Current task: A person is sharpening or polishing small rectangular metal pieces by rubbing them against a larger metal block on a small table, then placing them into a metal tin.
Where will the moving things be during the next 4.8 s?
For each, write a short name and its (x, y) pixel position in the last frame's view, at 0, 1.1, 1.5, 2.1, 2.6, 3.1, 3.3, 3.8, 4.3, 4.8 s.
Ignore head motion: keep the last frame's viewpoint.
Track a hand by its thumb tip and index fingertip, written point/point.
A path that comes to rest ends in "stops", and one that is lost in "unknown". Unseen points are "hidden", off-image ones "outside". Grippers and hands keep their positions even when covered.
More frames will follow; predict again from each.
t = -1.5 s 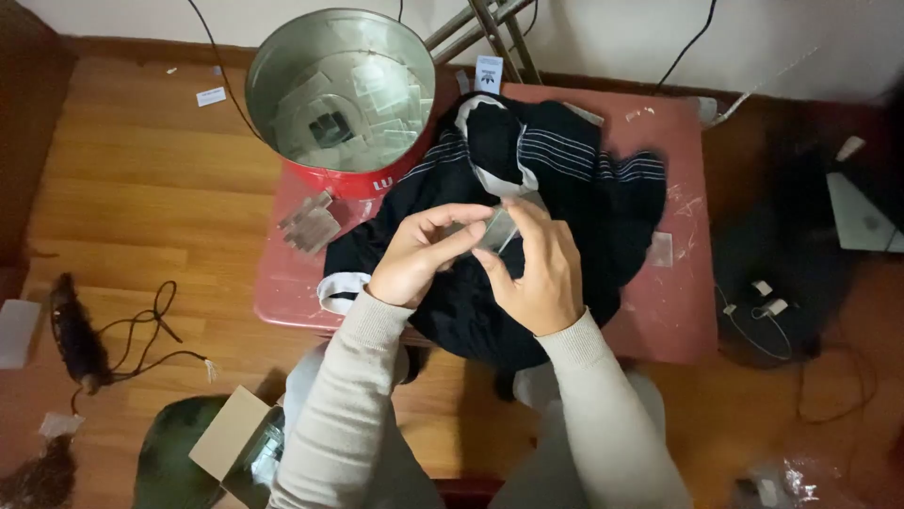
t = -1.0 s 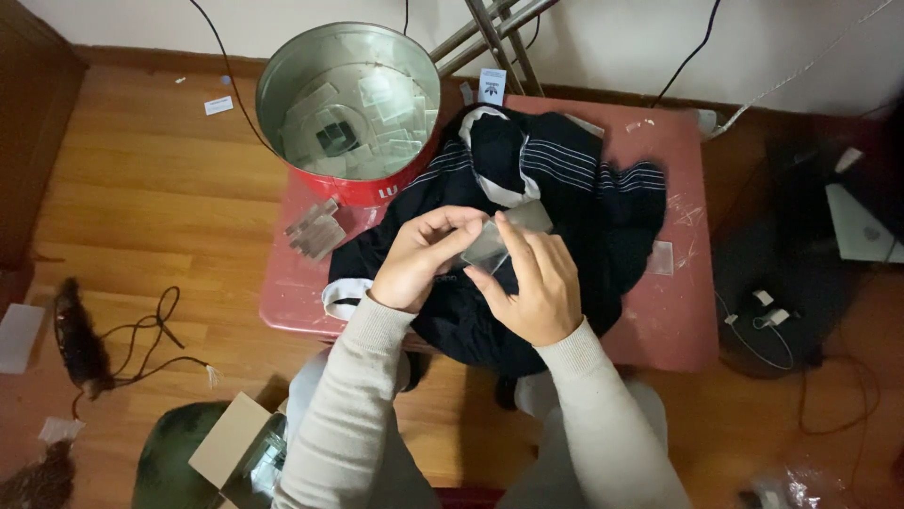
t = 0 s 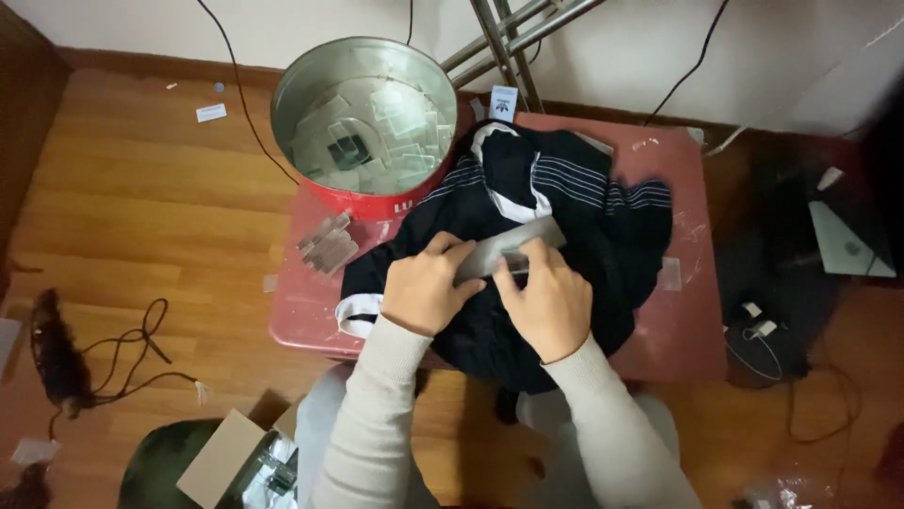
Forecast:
small clear rectangular glass piece: (514, 260) (503, 260) (528, 233) (512, 249) (521, 237) (521, 234) (507, 253) stops
right hand: (498, 261)/(523, 259) (492, 264)/(516, 258) (520, 236)/(544, 228) (503, 252)/(525, 245) (512, 238)/(534, 230) (512, 233)/(534, 226) (498, 254)/(517, 248) stops

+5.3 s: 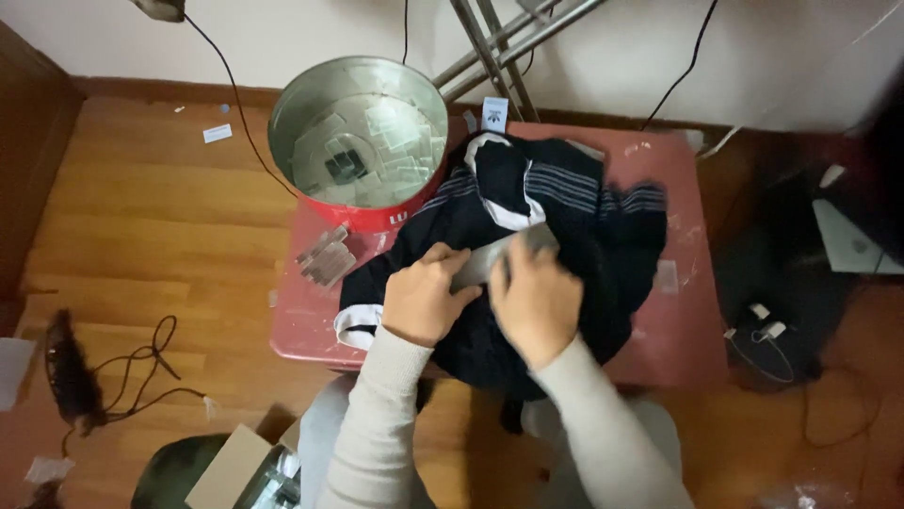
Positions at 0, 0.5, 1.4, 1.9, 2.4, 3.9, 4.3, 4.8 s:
small clear rectangular glass piece: (506, 260) (519, 249) (500, 267) (495, 271) (500, 265) (519, 261) (499, 281) (512, 268)
left hand: (472, 293)/(465, 256) (471, 294)/(465, 256) (472, 294)/(464, 258) (471, 294)/(466, 259) (474, 294)/(466, 256) (504, 280)/(503, 257) (501, 267)/(500, 256) (508, 298)/(503, 265)
right hand: (496, 262)/(515, 256) (512, 252)/(530, 242) (493, 272)/(512, 264) (492, 272)/(505, 265) (492, 264)/(506, 258) (535, 257)/(515, 276) (511, 267)/(495, 291) (531, 257)/(505, 276)

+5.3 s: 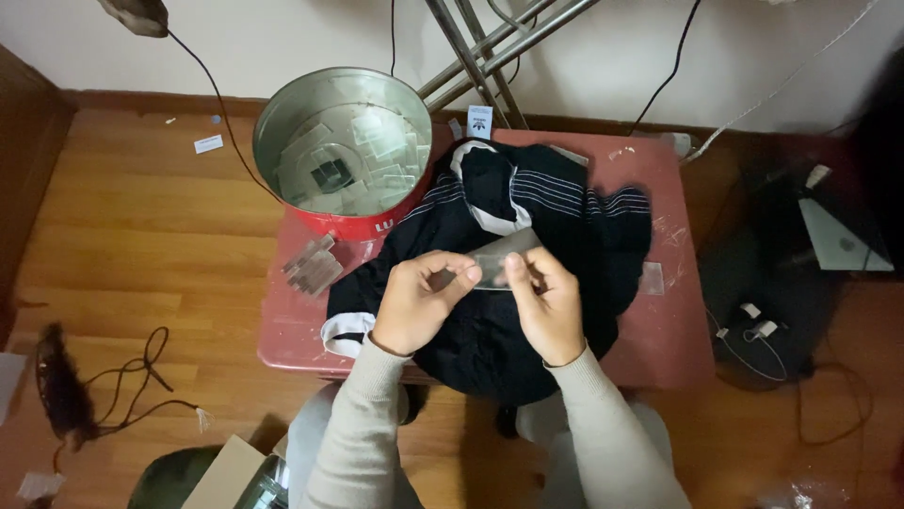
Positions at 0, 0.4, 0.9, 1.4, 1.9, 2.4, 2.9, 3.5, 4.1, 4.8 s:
small clear rectangular glass piece: (490, 271) (479, 262) (495, 272) (491, 262) (494, 265) (489, 267) (482, 252) (485, 253) (484, 253) (476, 244)
left hand: (479, 275)/(475, 270) (464, 260)/(465, 259) (485, 278)/(481, 267) (485, 272)/(482, 265) (485, 275)/(484, 265) (480, 272)/(479, 264) (471, 257)/(471, 251) (471, 261)/(470, 253) (465, 254)/(463, 246) (461, 259)/(456, 249)
right hand: (511, 258)/(499, 274) (488, 272)/(489, 273) (499, 268)/(501, 270) (507, 265)/(507, 267) (510, 259)/(506, 260) (505, 256)/(499, 259) (501, 258)/(499, 254) (501, 260)/(499, 264) (512, 252)/(504, 268) (495, 271)/(499, 231)

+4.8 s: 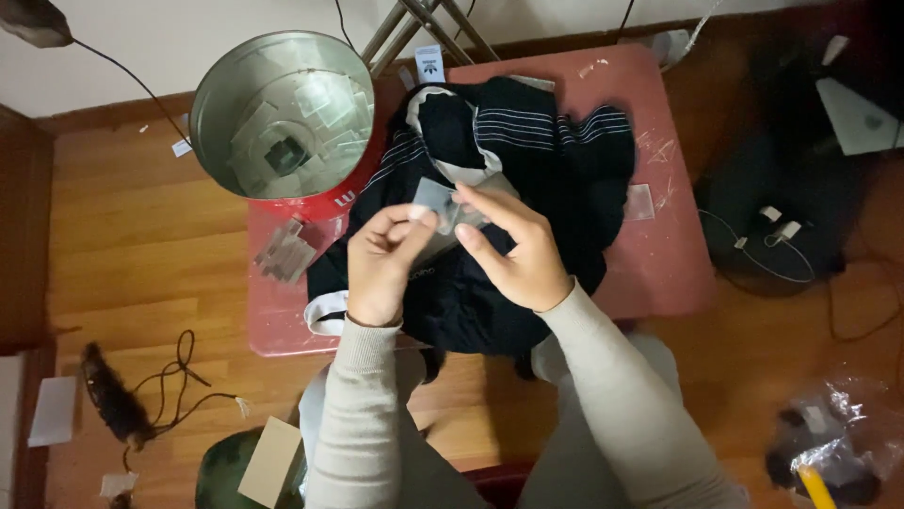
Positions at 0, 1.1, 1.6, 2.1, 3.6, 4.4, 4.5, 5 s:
small clear rectangular glass piece: (436, 204) (419, 201) (420, 202) (482, 230) (490, 205) (492, 204) (492, 198) (494, 193)
left hand: (428, 221)/(423, 211) (429, 216)/(426, 212) (416, 219)/(429, 200) (456, 248)/(475, 245) (448, 260)/(429, 226) stops
right hand: (456, 230)/(453, 185) (439, 249)/(431, 195) (441, 252)/(446, 187) (462, 250)/(478, 192) (474, 215)/(499, 201) (478, 209)/(504, 199) (479, 204)/(505, 195) (481, 202)/(509, 190)

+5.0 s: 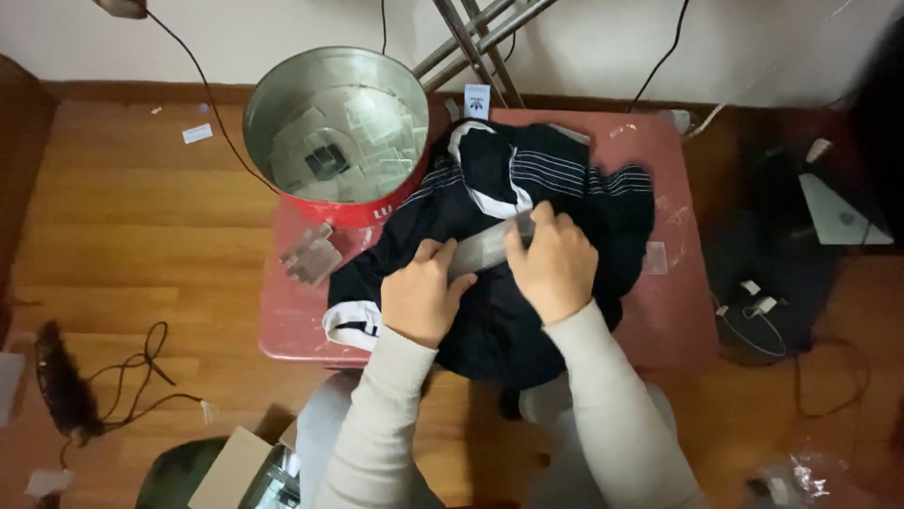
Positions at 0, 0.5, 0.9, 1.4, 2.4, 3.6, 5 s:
small clear rectangular glass piece: (523, 226) (525, 226) (511, 248) (503, 252) (504, 244) (495, 246) (534, 238)
left hand: (468, 279)/(451, 245) (469, 280)/(452, 248) (468, 281)/(451, 247) (467, 281)/(450, 247) (469, 282)/(450, 247) (469, 280)/(453, 244) (485, 251)/(487, 238)
right hand: (510, 232)/(536, 225) (515, 230)/(538, 222) (501, 251)/(523, 248) (494, 252)/(514, 254) (495, 243)/(517, 233) (488, 249)/(507, 238) (561, 221)/(522, 247)

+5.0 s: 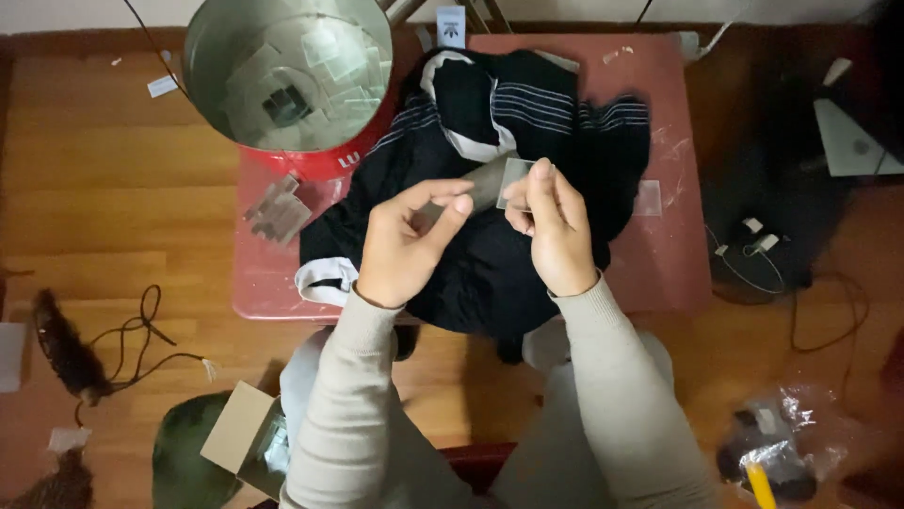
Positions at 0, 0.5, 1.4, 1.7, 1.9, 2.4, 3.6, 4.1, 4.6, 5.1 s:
small clear rectangular glass piece: (518, 185) (498, 199) (487, 219) (493, 214) (531, 183) (536, 185) (487, 211) (535, 177) (541, 182) (502, 196)
left hand: (465, 202)/(467, 189) (486, 217)/(484, 199) (477, 206)/(475, 195) (487, 230)/(471, 179) (426, 189)/(435, 168) (445, 244)/(424, 193) (437, 247)/(418, 213) stops
right hand: (548, 165)/(506, 197) (519, 173)/(492, 220) (496, 186)/(480, 233) (498, 183)/(491, 230) (518, 178)/(517, 206) (530, 191)/(537, 188) (477, 228)/(477, 228) (532, 186)/(534, 175) (535, 182)/(539, 172) (498, 212)/(489, 200)

